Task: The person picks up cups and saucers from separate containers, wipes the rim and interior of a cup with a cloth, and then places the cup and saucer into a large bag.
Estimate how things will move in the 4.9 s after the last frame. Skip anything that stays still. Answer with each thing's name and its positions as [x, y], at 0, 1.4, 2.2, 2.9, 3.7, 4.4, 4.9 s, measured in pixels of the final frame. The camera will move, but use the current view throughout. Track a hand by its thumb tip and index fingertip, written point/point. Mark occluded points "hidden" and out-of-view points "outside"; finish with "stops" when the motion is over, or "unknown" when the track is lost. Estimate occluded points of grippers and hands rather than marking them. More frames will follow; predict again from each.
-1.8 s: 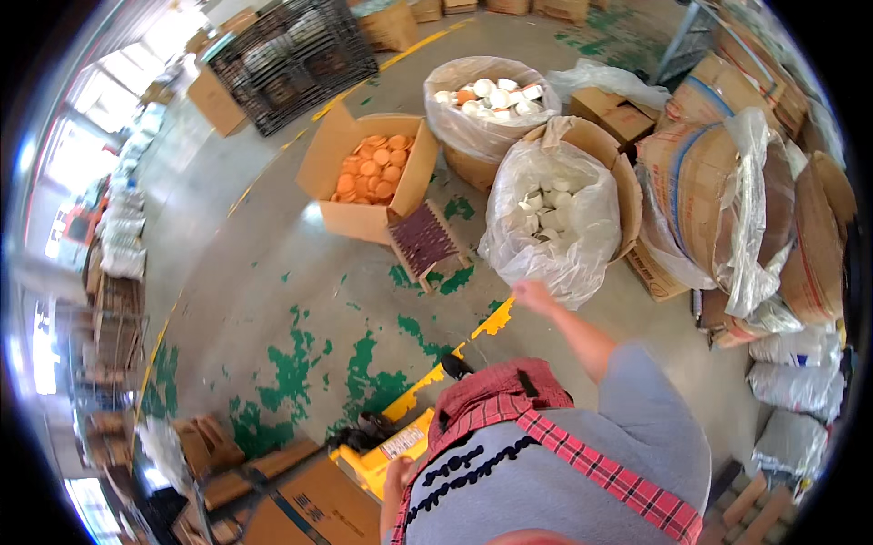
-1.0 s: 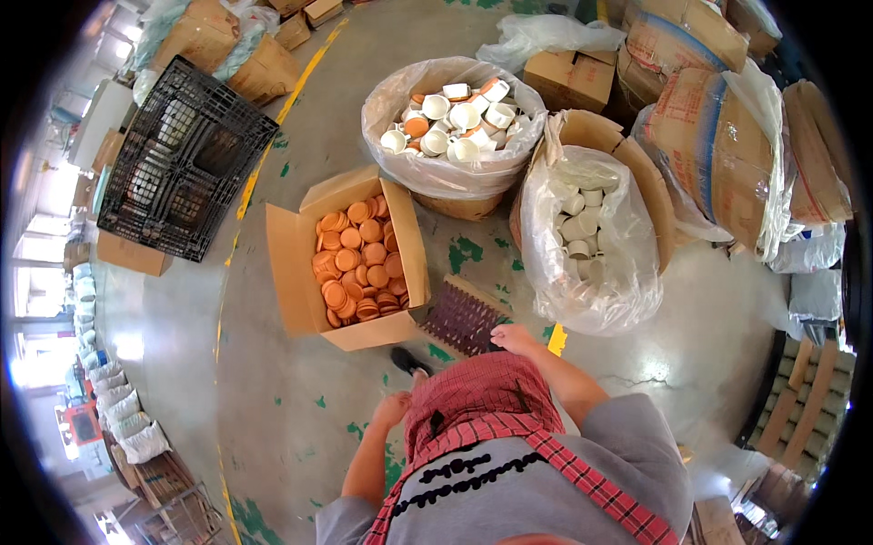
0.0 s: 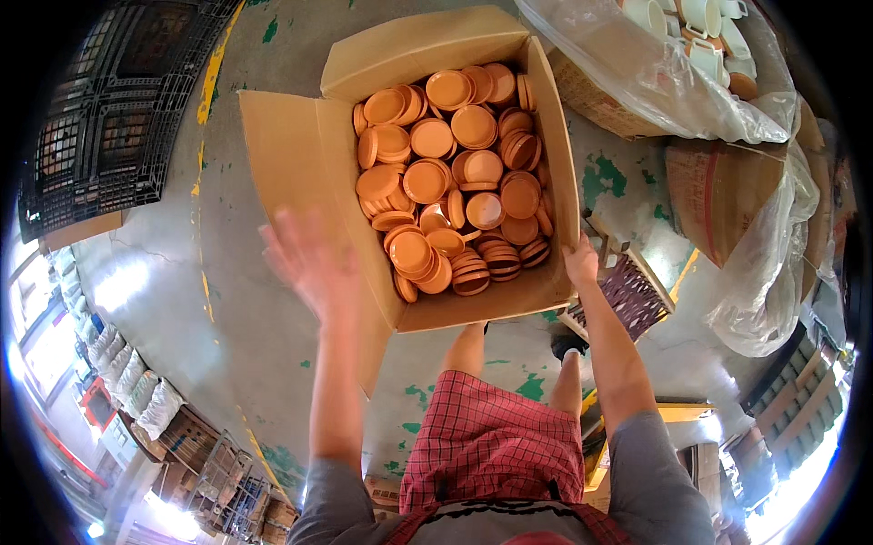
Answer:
cardboard box of orange saucers: [439, 184] [447, 240] [727, 363] [707, 358] [697, 355] stops
plastic-lined carton of plain white cups: [750, 218] [750, 218] [750, 218] [750, 218] [754, 219] [759, 240] [790, 310]
left hand: [341, 239]/[308, 210] [290, 316]/[289, 308] [735, 406]/[738, 386] [724, 314]/[724, 307] [748, 153]/[723, 138] [758, 194]/[745, 184] [822, 261]/[814, 255]
right hand: [562, 244]/[579, 227] [581, 334]/[582, 326] [640, 489]/[642, 484] [656, 408]/[653, 408] [755, 309]/[743, 305] [756, 313]/[747, 315] [795, 366]/[792, 358]

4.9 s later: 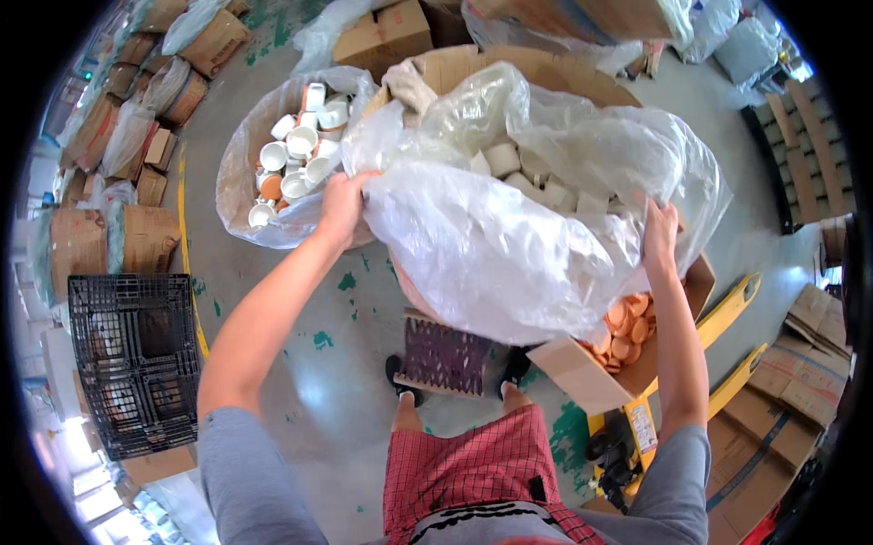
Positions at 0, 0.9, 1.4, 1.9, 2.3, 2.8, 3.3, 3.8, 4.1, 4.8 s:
small woven purple stool: [445, 357] [445, 357] [445, 357] [445, 357] [445, 357] [445, 357] [445, 357] [465, 342] [485, 297] hidden
plastic-lined carton of plain white cups: [525, 191] [182, 364] [213, 346] [279, 345] [268, 324] stops
left hand: [373, 172]/[382, 175] [120, 437]/[121, 421] [184, 420]/[189, 416] [284, 424]/[293, 427] [278, 402]/[277, 398] [335, 363]/[338, 359] [275, 255]/[282, 250] [336, 201]/[328, 193] [343, 193]/[347, 183] [346, 174]/[336, 169]
right hand: [643, 194]/[634, 194] [111, 301]/[125, 298] [210, 313]/[230, 316] [331, 357]/[350, 351] [382, 349]/[396, 343] [451, 285]/[464, 287] [485, 312]/[495, 305] [457, 367]/[457, 369] [464, 330]/[463, 328] [540, 214]/[547, 200]

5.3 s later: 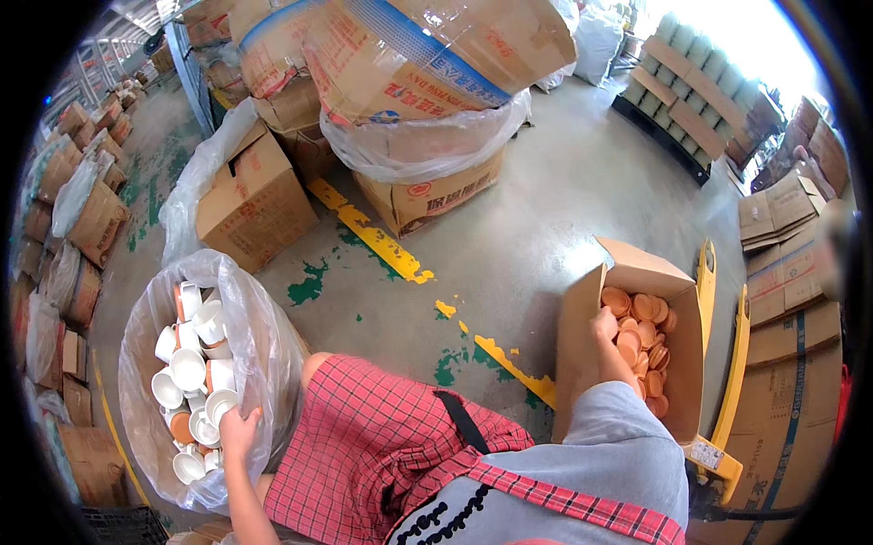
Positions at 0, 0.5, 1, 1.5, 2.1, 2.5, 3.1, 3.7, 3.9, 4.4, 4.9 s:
left hand: [258, 409]/[247, 407] [262, 409]/[249, 405] [262, 413]/[249, 409] [256, 505]/[250, 501] [254, 433]/[246, 426] [265, 539]/[244, 540] outside outside outside outside outside
right hand: [590, 321]/[599, 314] [457, 337]/[459, 328] [340, 338]/[340, 330] [270, 353]/[231, 331] [259, 338]/[251, 333] [233, 402]/[216, 392] outside outside [288, 535]/[269, 542] [426, 355]/[423, 336] [397, 319]/[396, 312]

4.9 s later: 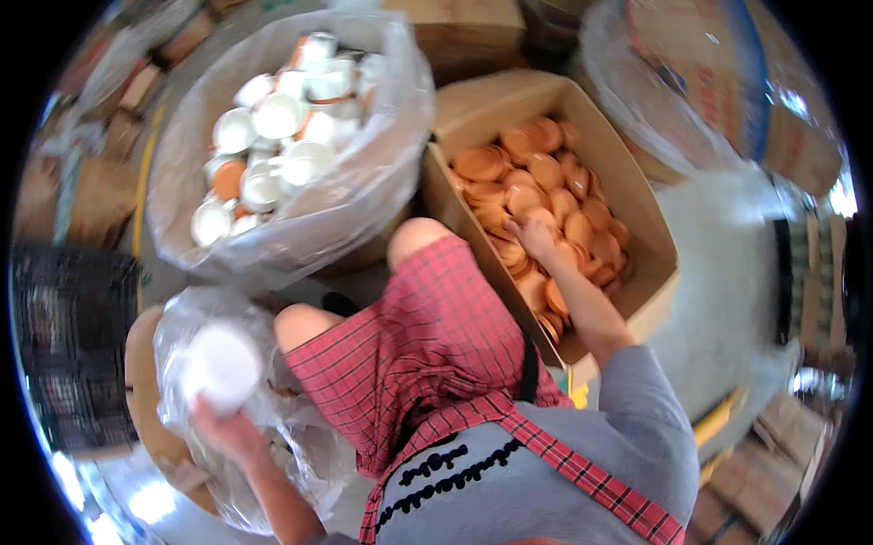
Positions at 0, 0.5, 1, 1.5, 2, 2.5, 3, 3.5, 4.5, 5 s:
white cup: [221, 365] [292, 302] [281, 358] [314, 358] [294, 389] [301, 377] [304, 368] [251, 397] [269, 327] [273, 331]
orange saucer: hidden [546, 246] [314, 333] [328, 342] [306, 380] [314, 349] [305, 334] [267, 429] [299, 297] [286, 302]
left hand: [198, 406]/[197, 389] [244, 326]/[258, 291] [297, 384]/[272, 352] [342, 385]/[320, 343] [333, 430]/[303, 382] [357, 395]/[332, 379] [357, 399]/[327, 375] [251, 436]/[231, 373] [287, 360]/[280, 337] [280, 360]/[276, 324]
right hand: [507, 230]/[508, 222] [532, 233]/[541, 223] [318, 381]/[292, 279] [334, 391]/[302, 289] [326, 422]/[277, 331] [326, 355]/[274, 309] [317, 358]/[275, 293] [300, 469]/[224, 394] [293, 279]/[267, 240] [288, 323]/[264, 261]

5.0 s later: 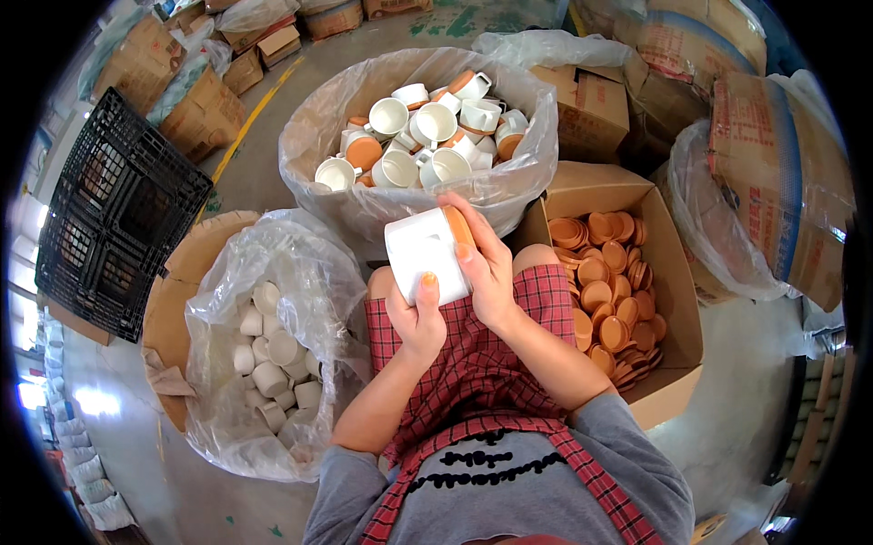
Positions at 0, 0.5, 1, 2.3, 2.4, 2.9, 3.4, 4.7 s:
white cup: [426, 256] [435, 256] [425, 261] [430, 268] [438, 287] [410, 268] [448, 279] [499, 137]
orange saucer: [460, 234] [475, 218] [459, 245] [445, 266] [453, 295] [446, 263] [479, 253] hidden
left hand: [424, 279]/[425, 256] [435, 278]/[429, 257] [410, 271]/[417, 251] [398, 236]/[429, 227] [411, 248]/[442, 243] [395, 278]/[400, 261] [459, 314]/[458, 296] [289, 347]/[286, 346]
right hand: [460, 246]/[453, 201] [482, 225]/[470, 185] [455, 265]/[452, 207] [440, 304]/[421, 248] [456, 322]/[425, 278] [450, 314]/[449, 212] [470, 322]/[458, 217] [594, 358]/[602, 347]

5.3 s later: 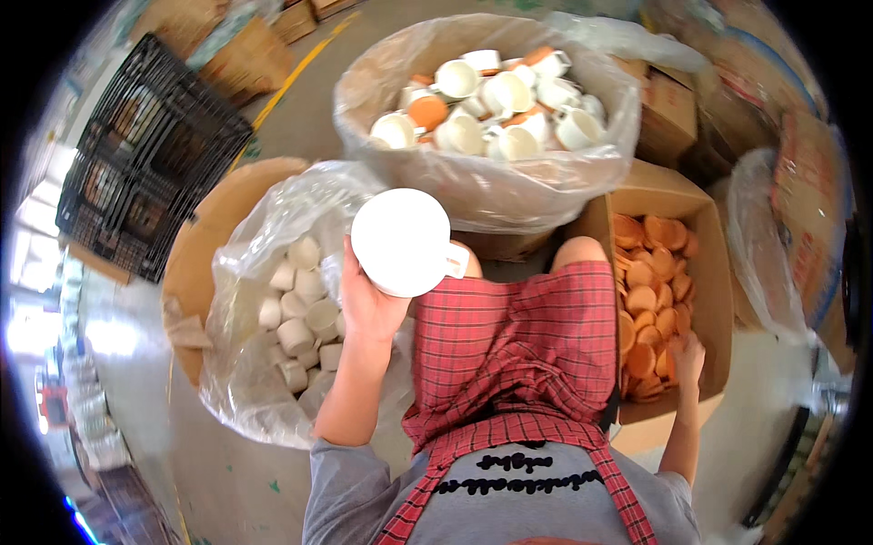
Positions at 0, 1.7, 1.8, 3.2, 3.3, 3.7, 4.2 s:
white cup: [402, 243] [501, 273] [497, 267] [421, 113] stops
orange saucer: [674, 361] [533, 281] [531, 278] hidden hidden [437, 102] [437, 102]
white cup: hidden hidden hidden hidden hidden [310, 295] [473, 250]
orange saucer: hidden hidden hidden hidden hidden [638, 333] [634, 247]
left hand: [348, 240]/[381, 215] [504, 261]/[511, 244] [503, 261]/[507, 243] [338, 272]/[332, 263] [359, 277]/[354, 264] [319, 298]/[317, 294] [415, 261]/[431, 234]
right hand: [674, 341]/[682, 332] [534, 323]/[553, 231] [536, 322]/[553, 226] [664, 252]/[674, 238] [661, 308]/[671, 302] [628, 337]/[642, 328] [661, 243]/[648, 216]

